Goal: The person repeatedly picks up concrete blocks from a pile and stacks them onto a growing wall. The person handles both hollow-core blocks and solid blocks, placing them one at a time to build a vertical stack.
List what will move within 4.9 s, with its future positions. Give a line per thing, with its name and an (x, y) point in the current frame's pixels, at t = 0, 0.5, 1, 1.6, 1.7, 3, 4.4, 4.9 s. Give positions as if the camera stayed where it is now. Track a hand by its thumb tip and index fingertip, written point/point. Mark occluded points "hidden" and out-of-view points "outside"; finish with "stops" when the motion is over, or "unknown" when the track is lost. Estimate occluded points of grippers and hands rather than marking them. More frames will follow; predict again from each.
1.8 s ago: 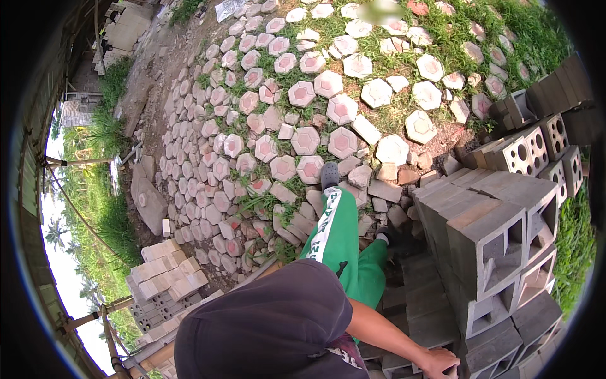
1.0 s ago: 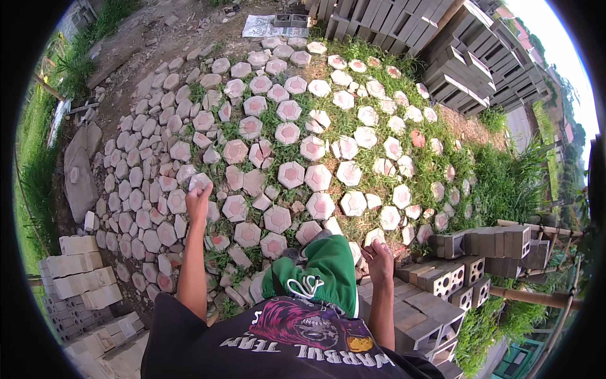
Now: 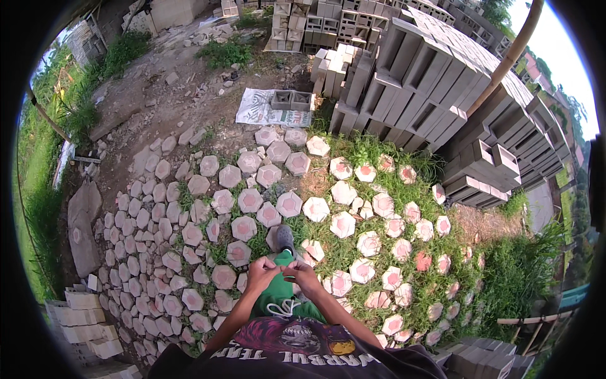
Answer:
square grey concrete breeze block: (281, 99) (281, 99) (281, 99) (281, 99) (281, 99) (283, 102) (287, 77) (284, 52)
left hand: (281, 266)/(273, 267) (308, 141)/(303, 154) (289, 97)/(286, 100) (274, 76)/(272, 82) (274, 75)/(272, 80) (276, 110)/(269, 111) (269, 78)/(267, 86) (263, 59)/(271, 63)
right hand: (286, 267)/(288, 267) (318, 142)/(319, 147) (301, 96)/(300, 99) (291, 71)/(289, 75) (292, 71)/(291, 75) (292, 105)/(293, 106) (292, 83)/(291, 84) (279, 53)/(285, 58)

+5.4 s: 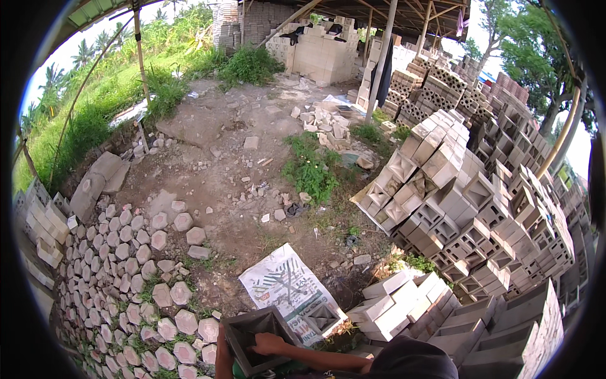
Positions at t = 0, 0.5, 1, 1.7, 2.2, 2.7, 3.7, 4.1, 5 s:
square grey concrete breeze block: (260, 341) (210, 365) outside hidden hidden hidden hidden hidden hidden
left hand: (221, 329)/(235, 326) (189, 364)/(189, 357) outside unknown
right hand: (248, 350)/(261, 345) (238, 280)/(260, 269) (146, 371)/outside unknown

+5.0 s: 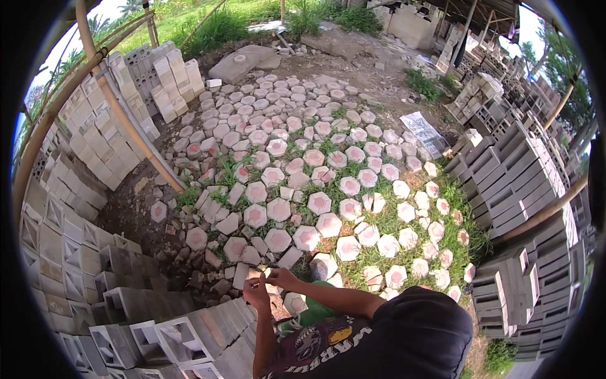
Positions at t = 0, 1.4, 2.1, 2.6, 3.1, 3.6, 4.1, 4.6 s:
left hand: (260, 276)/(259, 283) (451, 145)/(447, 154) (468, 124)/(466, 133) (474, 117)/(472, 122) (470, 107)/(468, 107) (470, 111)/(469, 112) (445, 142)/(440, 144) (436, 153)/(431, 152)
right hand: (263, 281)/(270, 283) (452, 154)/(443, 157) (463, 135)/(459, 137) (466, 127)/(464, 131) (466, 116)/(464, 119) (467, 122)/(465, 125) (454, 150)/(453, 153) (445, 156)/(449, 162)

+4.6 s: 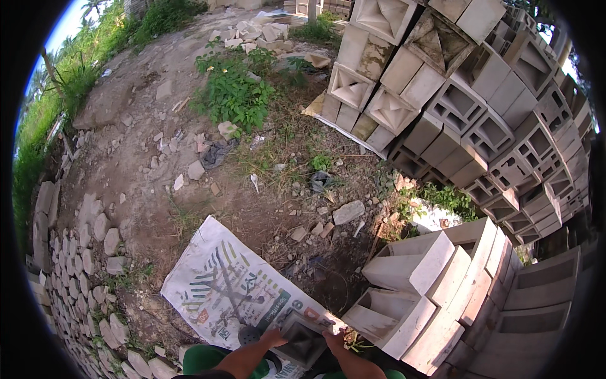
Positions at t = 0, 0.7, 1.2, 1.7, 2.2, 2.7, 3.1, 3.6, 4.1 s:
square grey concrete breeze block: (301, 340) (302, 341) outside outside hidden hidden hidden hidden hidden
left hand: (286, 343)/(278, 329) (282, 343)/(277, 336) outside outside unknown
right hand: (320, 334)/(341, 330) (315, 343)/(326, 338) outside/(349, 368) outside unknown

